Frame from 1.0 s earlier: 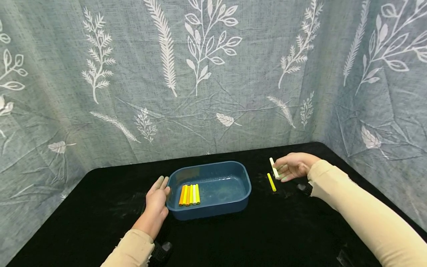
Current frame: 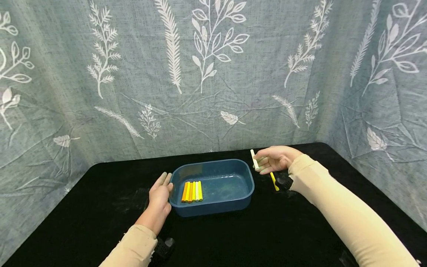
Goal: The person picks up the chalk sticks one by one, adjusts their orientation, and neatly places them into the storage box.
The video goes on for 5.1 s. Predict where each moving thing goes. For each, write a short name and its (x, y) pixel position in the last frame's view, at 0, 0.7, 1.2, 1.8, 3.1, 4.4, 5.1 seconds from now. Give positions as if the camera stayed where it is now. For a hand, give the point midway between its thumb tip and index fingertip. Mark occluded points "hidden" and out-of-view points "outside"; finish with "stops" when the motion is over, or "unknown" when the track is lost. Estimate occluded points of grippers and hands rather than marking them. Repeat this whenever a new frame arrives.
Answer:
white chalk stick: (255, 159) (237, 160) (224, 161) (210, 172) (205, 190) stops
right hand: (244, 160) (228, 159) (216, 161) (202, 171) (196, 187) (223, 159) (254, 164)

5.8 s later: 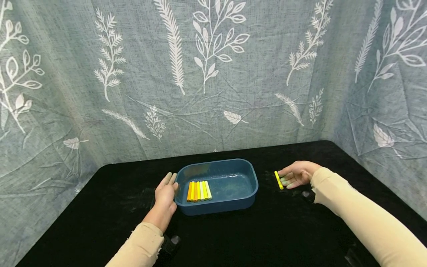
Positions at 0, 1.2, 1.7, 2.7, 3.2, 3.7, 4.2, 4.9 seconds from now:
yellow chalk stick: (279, 180) (280, 179) (281, 172) (253, 161) (235, 159) (220, 171) (217, 184) (212, 188)
right hand: (268, 173) (269, 176) (269, 171) (242, 159) (225, 158) (211, 170) (209, 182) (206, 185)

